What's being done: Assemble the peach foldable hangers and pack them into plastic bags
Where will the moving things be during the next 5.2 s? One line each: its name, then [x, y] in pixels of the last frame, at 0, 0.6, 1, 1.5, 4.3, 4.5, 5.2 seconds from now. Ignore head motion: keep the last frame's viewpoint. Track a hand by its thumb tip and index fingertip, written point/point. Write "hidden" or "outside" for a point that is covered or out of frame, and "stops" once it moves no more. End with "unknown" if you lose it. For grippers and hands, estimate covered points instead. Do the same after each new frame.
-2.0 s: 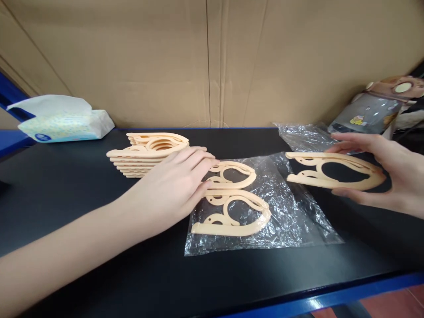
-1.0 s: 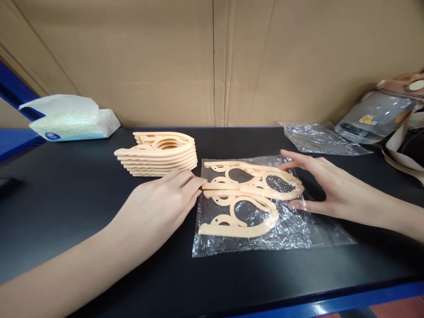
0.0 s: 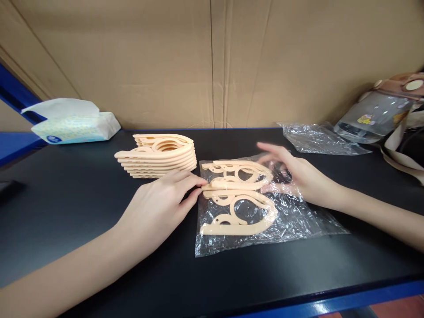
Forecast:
right hand: [263, 190]/[257, 145] [257, 185]/[251, 145] [258, 182]/[250, 146] [256, 183]/[251, 149] [270, 179]/[261, 155] [276, 169]/[266, 164] [282, 161]/[269, 151]

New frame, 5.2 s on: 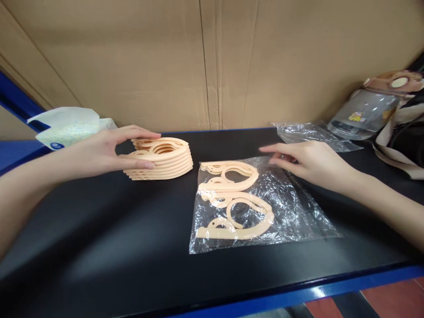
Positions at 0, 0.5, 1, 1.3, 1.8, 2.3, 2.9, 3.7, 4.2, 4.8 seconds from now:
peach foldable hanger: [155, 148] [190, 155] [238, 187] [240, 183] [252, 193] [313, 155] [310, 197] [264, 209] [261, 213] [242, 216]
left hand: [161, 159]/[158, 138] [200, 179]/[192, 130] [231, 217]/[229, 162] [221, 208]/[219, 158] [230, 212]/[230, 169] [207, 209]/[214, 185] [186, 228]/[186, 239] [194, 230]/[189, 242] [191, 233]/[188, 244] [193, 232]/[190, 241]
right hand: [273, 159]/[261, 151] [275, 156]/[267, 153] [265, 180]/[269, 195] [269, 181]/[270, 196] [260, 227]/[245, 168] [308, 178]/[307, 128] [317, 217]/[302, 184] [288, 231]/[265, 185] [299, 214]/[272, 173] [280, 223]/[261, 182]

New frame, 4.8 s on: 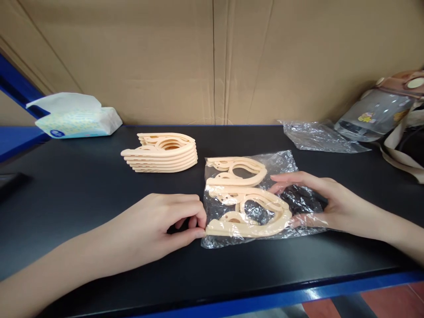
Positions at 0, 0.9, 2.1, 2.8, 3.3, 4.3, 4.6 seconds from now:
left hand: [200, 226]/[196, 235] [191, 199]/[195, 194] [202, 180]/[209, 167] [208, 173]/[212, 155] [202, 166]/[220, 153] [206, 182]/[209, 182] [204, 182]/[209, 178]
right hand: [289, 221]/[271, 179] [285, 221]/[269, 178] [285, 206]/[273, 158] [287, 204]/[274, 157] [290, 195]/[277, 156] [270, 177]/[264, 149] [269, 178]/[266, 152]

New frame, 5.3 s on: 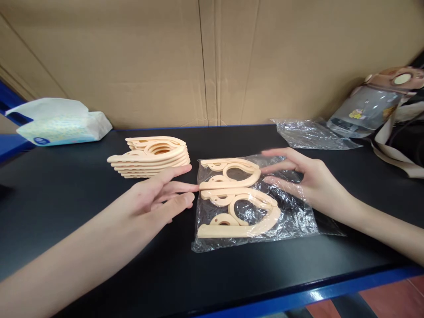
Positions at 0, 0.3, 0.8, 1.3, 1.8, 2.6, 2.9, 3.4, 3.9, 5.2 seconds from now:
peach foldable hanger: [150, 148] [150, 148] [150, 148] [149, 149] [154, 142] [270, 180] [336, 159] [302, 185] [266, 185] [233, 186]
left hand: [194, 188]/[190, 167] [197, 192]/[192, 166] [151, 145]/[149, 126] [148, 155]/[146, 136] [158, 155]/[147, 122] [248, 227]/[234, 147] [225, 217]/[218, 161] [227, 227]/[224, 173] [226, 228]/[224, 171] [229, 227]/[228, 171]
right hand: [267, 180]/[263, 156] [267, 180]/[261, 157] [287, 159]/[281, 147] [288, 158]/[283, 153] [295, 152]/[288, 142] [281, 202]/[262, 158] [339, 177]/[330, 135] [310, 203]/[297, 163] [293, 202]/[279, 158] [273, 187]/[267, 152]

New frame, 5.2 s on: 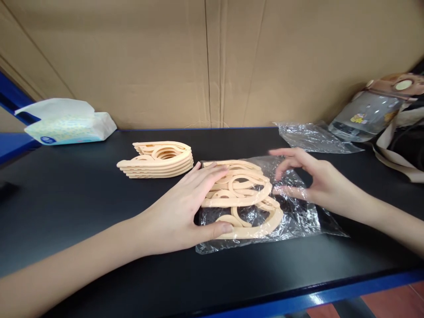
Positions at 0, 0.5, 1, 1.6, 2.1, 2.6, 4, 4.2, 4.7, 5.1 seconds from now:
clear plastic bag: [261, 204] [271, 200] [275, 201] [243, 187] [240, 186] [240, 187] [235, 138] stops
clear plastic bag: [313, 138] [313, 138] [313, 138] [313, 138] [313, 138] [313, 138] [315, 180] [302, 210] [277, 240] [267, 233]
left hand: [234, 228]/[233, 172] [287, 262]/[280, 191] [293, 271]/[286, 199] [280, 220]/[304, 197] [271, 215]/[271, 218] [273, 237]/[271, 235] [254, 196]/[253, 170] [244, 210]/[242, 182] [221, 228]/[227, 182] [207, 274]/[210, 183]
right hand: [277, 189]/[271, 154] [288, 176]/[283, 154] [274, 166]/[264, 141] [255, 188]/[238, 156] [243, 190]/[226, 156] [241, 191]/[224, 160] [295, 224]/[282, 208] [286, 262]/[258, 239] [289, 242]/[248, 243] [283, 231]/[258, 196]

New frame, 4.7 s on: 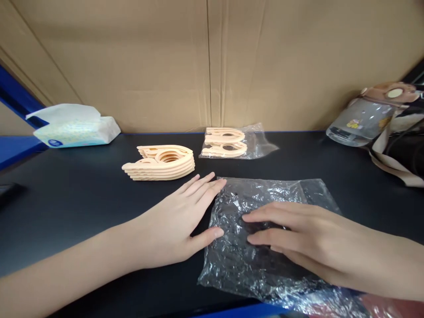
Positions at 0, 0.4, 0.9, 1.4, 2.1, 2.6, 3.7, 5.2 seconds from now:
peach foldable hanger: [160, 156] [160, 156] [160, 156] [160, 156] [160, 156] [160, 156] [163, 150] [244, 188]
clear plastic bag: [275, 238] [265, 233] [260, 219] [260, 221] [254, 238] [245, 230] stops
left hand: [222, 228]/[228, 184] [208, 273]/[211, 185] [203, 260]/[207, 183] [197, 285]/[205, 181] [185, 292]/[201, 181] unknown
right hand: [286, 241]/[248, 242] [282, 232]/[257, 198] [287, 204]/[278, 189] [264, 253]/[234, 200] [272, 280]/[237, 205] [304, 250]/[272, 201] [296, 201]/[280, 191] [257, 220]/[243, 164]

